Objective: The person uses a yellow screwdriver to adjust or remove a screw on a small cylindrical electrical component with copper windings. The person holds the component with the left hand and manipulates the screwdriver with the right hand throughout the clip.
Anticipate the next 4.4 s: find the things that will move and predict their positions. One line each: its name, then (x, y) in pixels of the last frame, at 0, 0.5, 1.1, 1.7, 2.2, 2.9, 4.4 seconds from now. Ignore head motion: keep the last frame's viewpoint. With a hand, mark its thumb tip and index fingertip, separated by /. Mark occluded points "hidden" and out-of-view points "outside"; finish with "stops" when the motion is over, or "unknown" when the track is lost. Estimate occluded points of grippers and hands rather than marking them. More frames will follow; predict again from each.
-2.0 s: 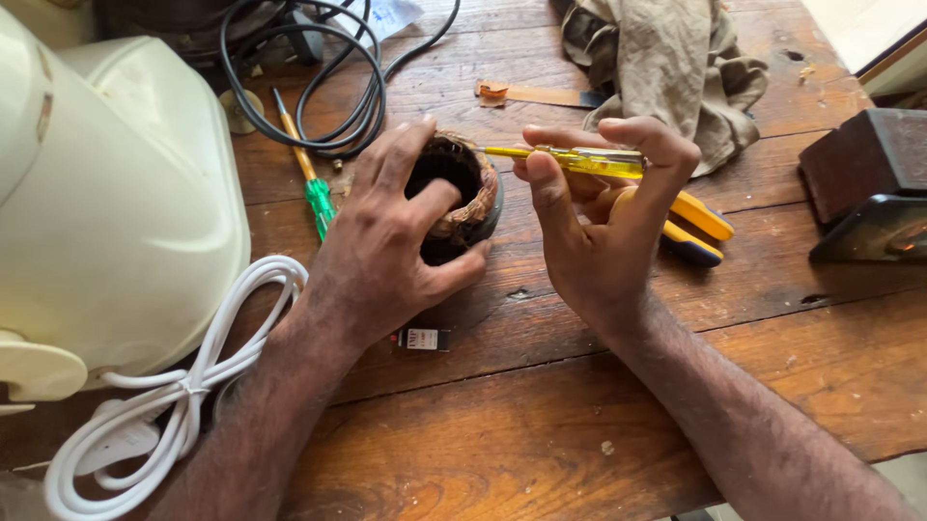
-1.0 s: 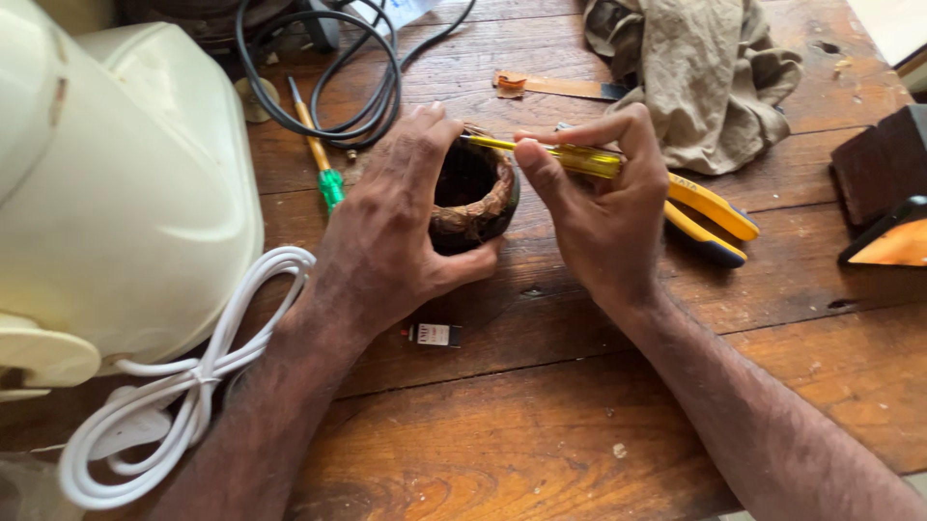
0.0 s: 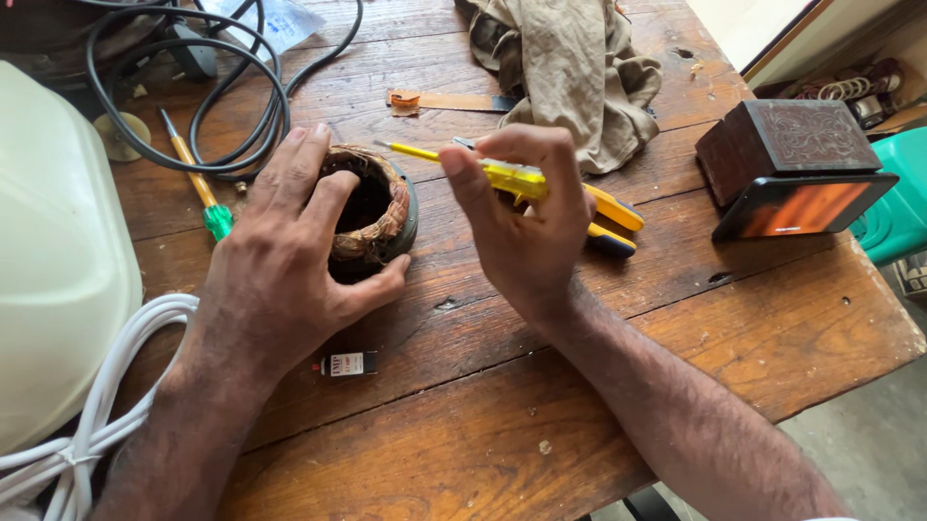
yellow screwdriver: (475, 168) (479, 175) (451, 198) (465, 198) (481, 139) (452, 90) (453, 54)
motor stator with copper windings: (362, 207) (359, 235) (298, 220) (331, 162) (350, 112) (314, 95) (266, 45)
left hand: (399, 272)/(348, 177) (344, 316)/(362, 269) (326, 295)/(311, 229) (371, 242)/(345, 180) (389, 203)/(368, 136) (342, 197)/(335, 127) (283, 109)/(285, 68)
right hand: (450, 163)/(482, 152) (455, 158)/(505, 147) (436, 183)/(462, 186) (452, 183)/(510, 167) (447, 136)/(503, 106) (426, 75)/(491, 58) (451, 8)/outside

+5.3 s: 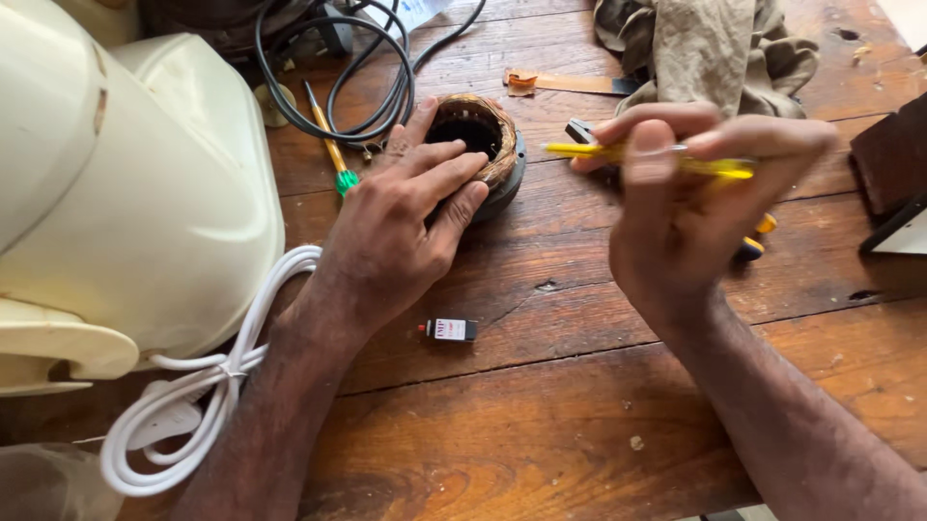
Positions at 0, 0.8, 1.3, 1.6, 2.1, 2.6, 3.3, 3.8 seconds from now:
yellow screwdriver: (649, 159) (556, 206) (554, 206) (563, 208) (566, 201) (546, 202) (504, 188) (508, 190)
motor stator with copper windings: (472, 152) (448, 169) (451, 173) (457, 171) (466, 162) (458, 162) (404, 154) (406, 155)
left hand: (482, 193)/(482, 160) (456, 214)/(458, 184) (460, 216)/(459, 185) (467, 213)/(466, 183) (477, 205)/(475, 175) (470, 202)/(471, 169) (430, 186)/(421, 160) (434, 185)/(424, 163)
right hand: (625, 142)/(656, 145) (565, 176)/(582, 182) (550, 181)/(585, 184) (560, 196)/(608, 196) (548, 201)/(598, 196) (514, 208)/(548, 217) (475, 174)/(506, 163) (476, 172)/(503, 160)

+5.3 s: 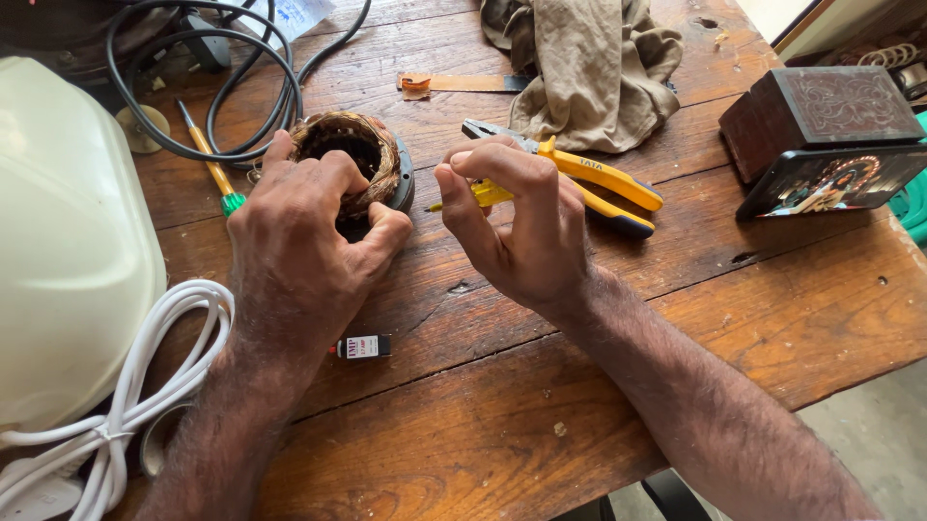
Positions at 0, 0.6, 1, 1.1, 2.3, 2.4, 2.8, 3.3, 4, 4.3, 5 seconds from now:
yellow screwdriver: (482, 195) (503, 168) (506, 161) (511, 163) (559, 156) (543, 161) (529, 160) (518, 167) (567, 141) (531, 205) hidden
motor stator with copper windings: (350, 169) (366, 154) (386, 137) (392, 137) (425, 134) (422, 132) (412, 131) (412, 137) (404, 140) (406, 141) (375, 144)
left hand: (379, 194)/(358, 202) (420, 196)/(380, 176) (427, 184)/(401, 159) (436, 183)/(408, 159) (480, 193)/(441, 157) (476, 190)/(436, 157) (472, 185)/(433, 160) (464, 190)/(427, 165) (444, 189)/(421, 170) (429, 193)/(424, 171) (394, 200)/(396, 174)
right hand: (442, 184)/(476, 163) (469, 151)/(508, 130) (476, 156)/(519, 126) (475, 158)/(524, 133) (532, 151)/(568, 140) (515, 164)/(570, 141) (500, 158)/(551, 142) (486, 171)/(528, 164) (528, 118)/(542, 111) (466, 184)/(482, 172) (411, 189)/(425, 172)

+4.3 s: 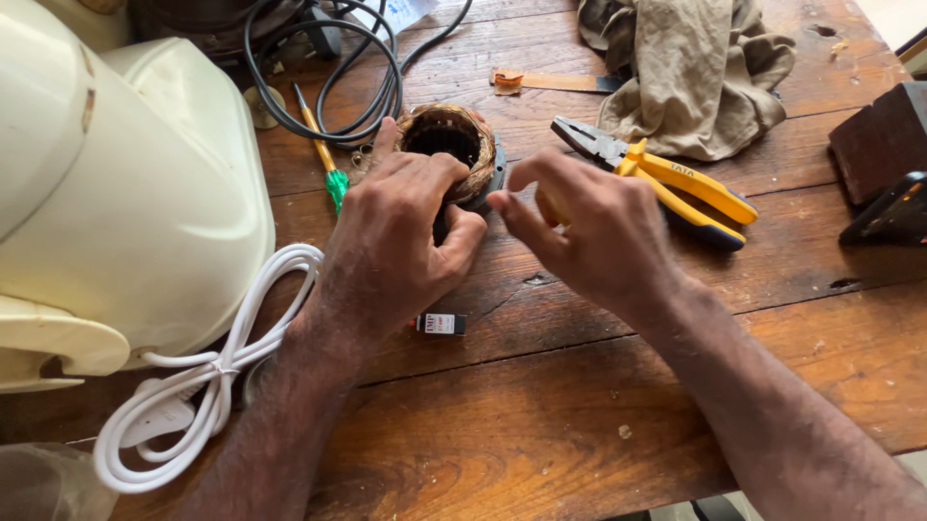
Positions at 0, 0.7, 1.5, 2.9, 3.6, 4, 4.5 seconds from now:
motor stator with copper windings: (448, 161) (419, 161) (383, 159) (367, 153) stops
left hand: (463, 209)/(460, 189) (431, 213)/(436, 190) (389, 198)/(406, 184) (382, 194)/(389, 176) (392, 195)/(399, 173) (381, 198)/(392, 183) (386, 195)/(388, 186)
right hand: (500, 204)/(518, 193) (448, 203)/(464, 188) (421, 193)/(435, 171) (408, 193)/(423, 174) (405, 193)/(426, 177) (389, 200)/(405, 158) (402, 191)/(416, 173)

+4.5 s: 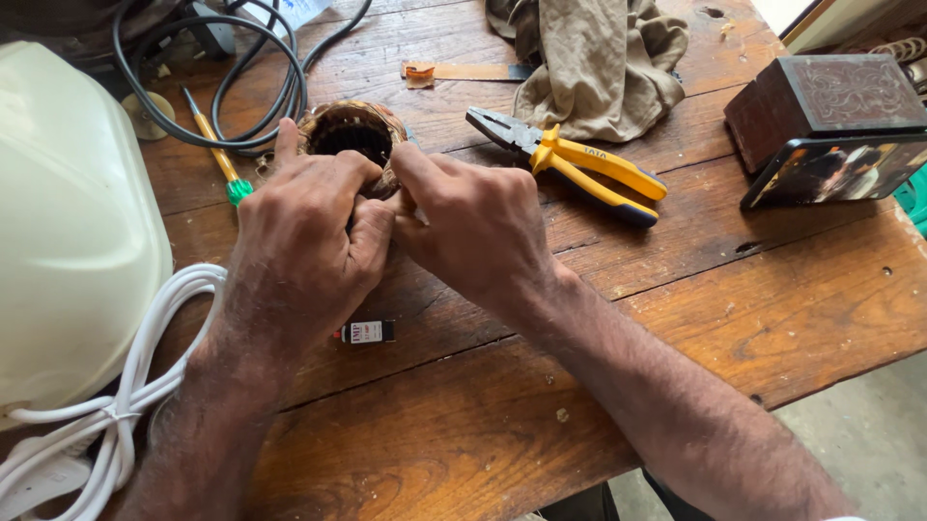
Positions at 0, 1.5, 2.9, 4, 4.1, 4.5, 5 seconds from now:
yellow screwdriver: hidden hidden (531, 168) (475, 191) stops
motor stator with copper windings: (355, 155) (371, 161) (371, 166) (346, 166) stops
left hand: (376, 195)/(377, 185) (383, 202)/(395, 181) (399, 210)/(390, 183) (395, 232)/(404, 182) (392, 233)/(402, 184) (397, 227)/(404, 174) (404, 231)/(401, 172)
right hand: (388, 189)/(402, 169) (425, 178)/(436, 184) (507, 135)/(516, 141) (420, 165)/(459, 154) stops

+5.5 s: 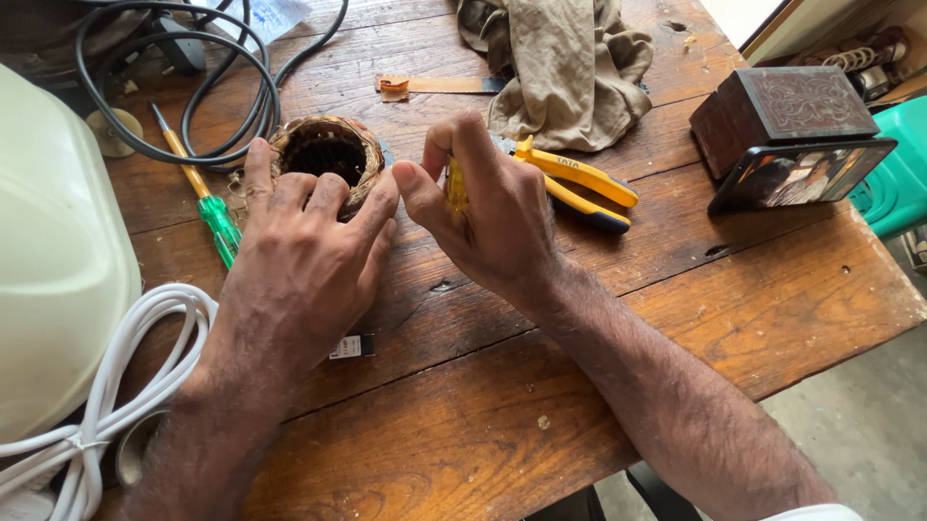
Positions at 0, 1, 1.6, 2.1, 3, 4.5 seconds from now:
yellow screwdriver: (455, 191) (459, 187) (460, 187) (463, 186) (477, 191) (480, 193)
motor stator with copper windings: (330, 172) (332, 170) (335, 168) (336, 167) (351, 178) (354, 180)
left hand: (390, 229)/(389, 175) (380, 228)/(382, 192) (401, 229)/(384, 192) (399, 228)/(382, 195) (395, 233)/(357, 184) (410, 232)/(363, 187)
right hand: (401, 170)/(438, 158) (405, 163)/(443, 154) (409, 163)/(446, 150) (414, 160)/(444, 147) (446, 186)/(500, 164) (451, 187)/(509, 177)

